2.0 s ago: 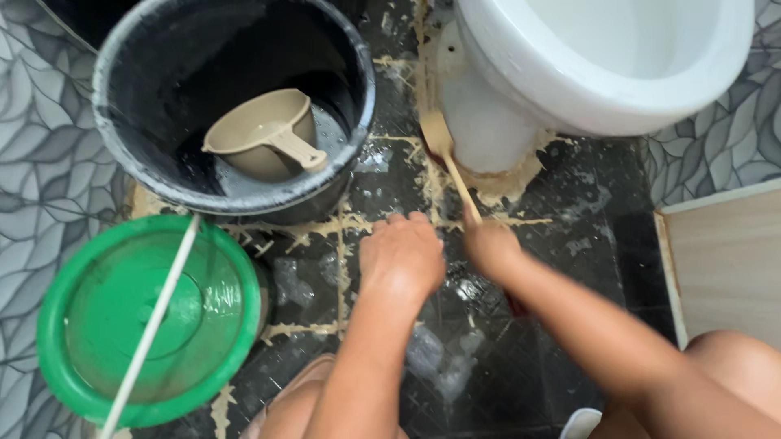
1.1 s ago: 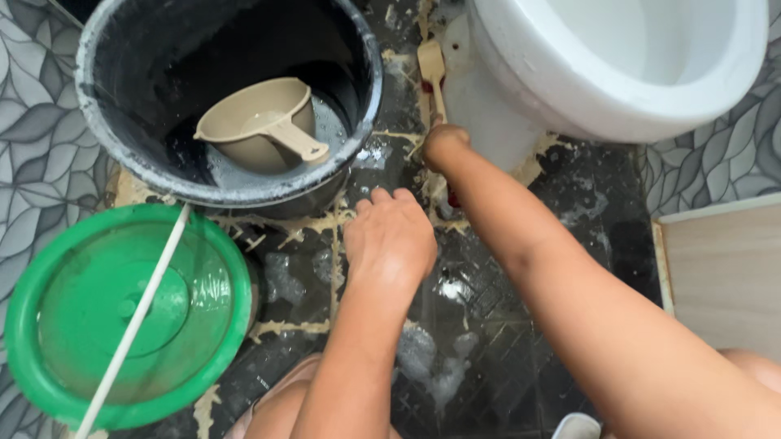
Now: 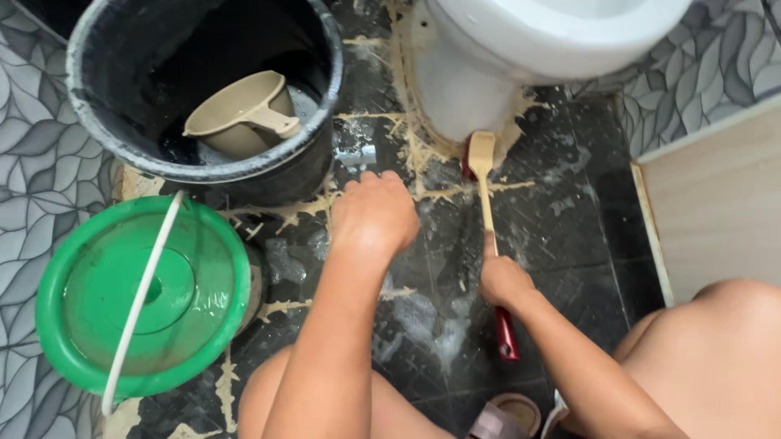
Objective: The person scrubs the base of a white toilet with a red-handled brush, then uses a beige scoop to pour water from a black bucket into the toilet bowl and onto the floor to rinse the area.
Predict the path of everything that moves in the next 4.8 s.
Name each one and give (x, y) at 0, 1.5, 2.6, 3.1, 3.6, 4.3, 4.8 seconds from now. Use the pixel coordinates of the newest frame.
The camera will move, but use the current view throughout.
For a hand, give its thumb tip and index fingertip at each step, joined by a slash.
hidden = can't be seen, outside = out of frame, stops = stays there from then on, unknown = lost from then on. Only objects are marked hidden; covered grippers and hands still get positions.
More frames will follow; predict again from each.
red-handled scrub brush: (489, 232) (504, 189) (519, 139) (540, 146) (538, 143) (505, 204) (502, 238)
left hand: (396, 207)/(383, 190) (418, 227)/(393, 210) (448, 220)/(462, 141) (447, 222)/(455, 152) (428, 238)/(407, 186) (427, 240)/(403, 190) (438, 241)/(411, 200)
right hand: (490, 279)/(499, 231) (502, 228)/(521, 191) (517, 159)/(532, 135) (535, 182)/(554, 146) (537, 170)/(552, 145) (504, 245)/(517, 215) (512, 280)/(520, 245)

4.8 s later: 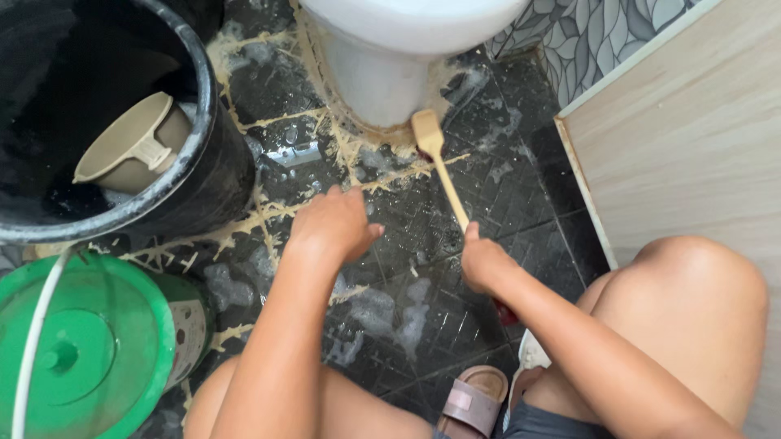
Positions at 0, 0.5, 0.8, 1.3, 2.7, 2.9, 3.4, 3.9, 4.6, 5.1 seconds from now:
red-handled scrub brush: (461, 217) (438, 234) (447, 182) (445, 173) (396, 184) (435, 227) (440, 233) (398, 155) (564, 199) (614, 101)
left hand: (381, 231)/(350, 195) (378, 233)/(346, 194) (379, 234)/(349, 202) (380, 235)/(349, 206) (383, 242)/(350, 212) (380, 237)/(346, 207) (380, 239)/(346, 208) (381, 222)/(352, 202) (436, 242)/(388, 215) outside/(327, 36)
right hand: (477, 256)/(480, 221) (459, 259)/(460, 238) (474, 208)/(467, 188) (476, 189)/(469, 173) (412, 211)/(417, 202) (452, 259)/(452, 234) (452, 260)/(454, 239) (429, 175)/(418, 155) (664, 189)/(656, 199) (728, 5)/(720, 26)

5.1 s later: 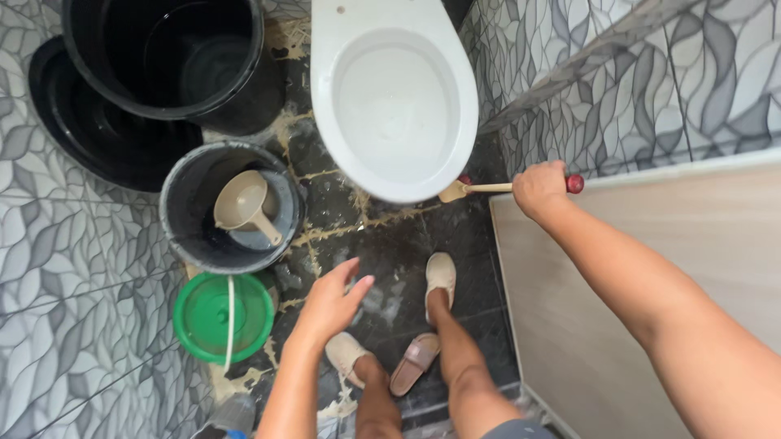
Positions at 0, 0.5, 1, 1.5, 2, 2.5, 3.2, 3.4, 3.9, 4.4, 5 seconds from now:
red-handled scrub brush: (504, 188) (511, 167) (528, 125) (464, 110) stops
beige plastic scoop: (244, 202) (244, 202) (244, 202) (244, 202) (263, 212) (241, 208) (234, 208) (233, 208) (222, 73) (228, 117) (188, 24)
left hand: (368, 281)/(353, 261) (379, 241)/(366, 229) (388, 237)/(375, 226) (311, 282)/(305, 274) (226, 304)/(225, 297) (225, 307)/(224, 299) (223, 292)/(222, 283) (209, 290)/(209, 282) (173, 257)/(176, 251) (174, 259)/(177, 253) (169, 228)/(172, 219)
right hand: (525, 188)/(528, 189) (526, 167)/(526, 166) (498, 154)/(503, 144) (301, 231)/(311, 220) (297, 230)/(304, 225) (308, 232)/(304, 222) (314, 229)/(309, 221) (311, 220)/(308, 208) (264, 101)/(268, 92) (258, 125)/(261, 131) (250, 99)/(249, 103)

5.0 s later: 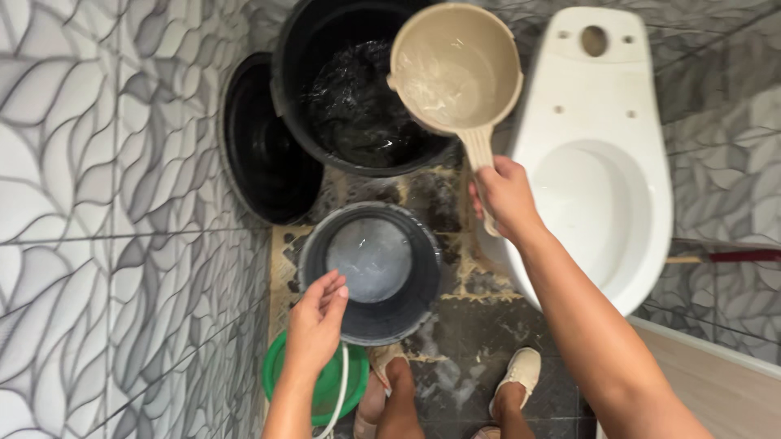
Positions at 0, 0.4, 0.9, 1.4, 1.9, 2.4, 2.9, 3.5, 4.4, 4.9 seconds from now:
beige plastic scoop: (455, 69) (666, 94) outside (770, 97) (551, 37) (395, 114) (354, 121) (496, 106) (750, 275) (713, 359)
left hand: (343, 291)/(337, 272) (422, 304)/(412, 283) (442, 310)/(430, 290) (456, 290)/(444, 271) (415, 301)/(405, 282) (306, 324)/(302, 309) (306, 314)/(302, 300) (345, 320)/(341, 300) (486, 375)/(477, 349) (515, 402)/(504, 375)
right hand: (480, 173)/(474, 175) (642, 190)/(649, 190) (736, 144)/(740, 147) (719, 197)/(732, 189) (570, 148)/(578, 136) (421, 149)/(426, 147) (384, 149)/(385, 155) (514, 188)/(508, 192) (689, 332)/(695, 337) (665, 435)/(670, 430)

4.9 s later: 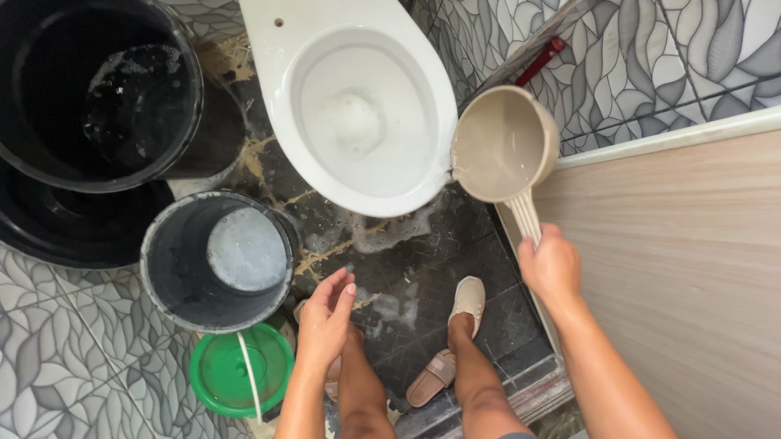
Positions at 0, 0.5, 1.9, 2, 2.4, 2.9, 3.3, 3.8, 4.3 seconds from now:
beige plastic scoop: (504, 144) (418, 180) (160, 115) (171, 118) (121, 117) (60, 122) (203, 192) (414, 249) (414, 195)
left hand: (351, 289)/(346, 272) (355, 300)/(349, 283) (182, 327)/(181, 316) (186, 323)/(185, 313) (183, 320)/(183, 309) (199, 312)/(194, 299) (291, 317)/(283, 303) (382, 334)/(369, 318) (379, 355)/(367, 338)
right hand: (528, 237)/(538, 229) (470, 264)/(480, 253) (192, 126)/(199, 122) (201, 133)/(206, 129) (170, 127)/(176, 133) (155, 163)/(160, 171) (314, 238)/(324, 245) (473, 298)/(478, 307) (452, 233)/(452, 241)

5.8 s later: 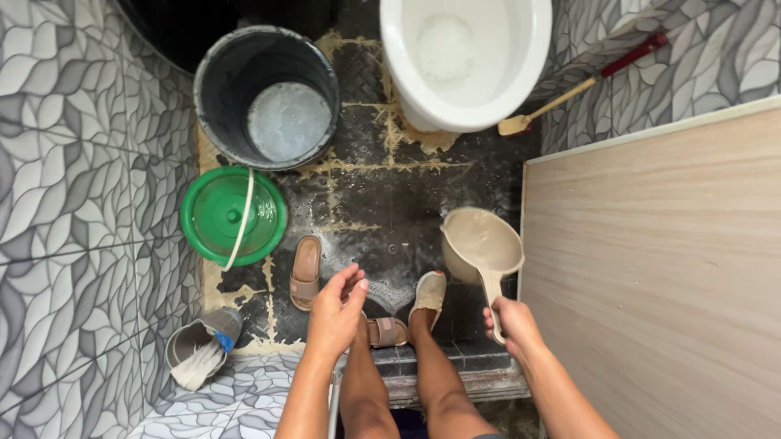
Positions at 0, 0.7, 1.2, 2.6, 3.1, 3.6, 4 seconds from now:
beige plastic scoop: (481, 245) (514, 176) (492, 271) (379, 100) outside outside outside
left hand: (364, 284)/(356, 266) (392, 290)/(385, 271) (383, 294)/(375, 277) (339, 261)/(332, 246) (171, 149)/(167, 139) (80, 31)/(80, 29) (100, 35)/(87, 27)
right hand: (493, 303)/(488, 310) (523, 239)/(517, 239) (505, 302)/(500, 302) (443, 191)/(438, 194) (281, 3)/(283, 8) outside (251, 6)/(255, 3)

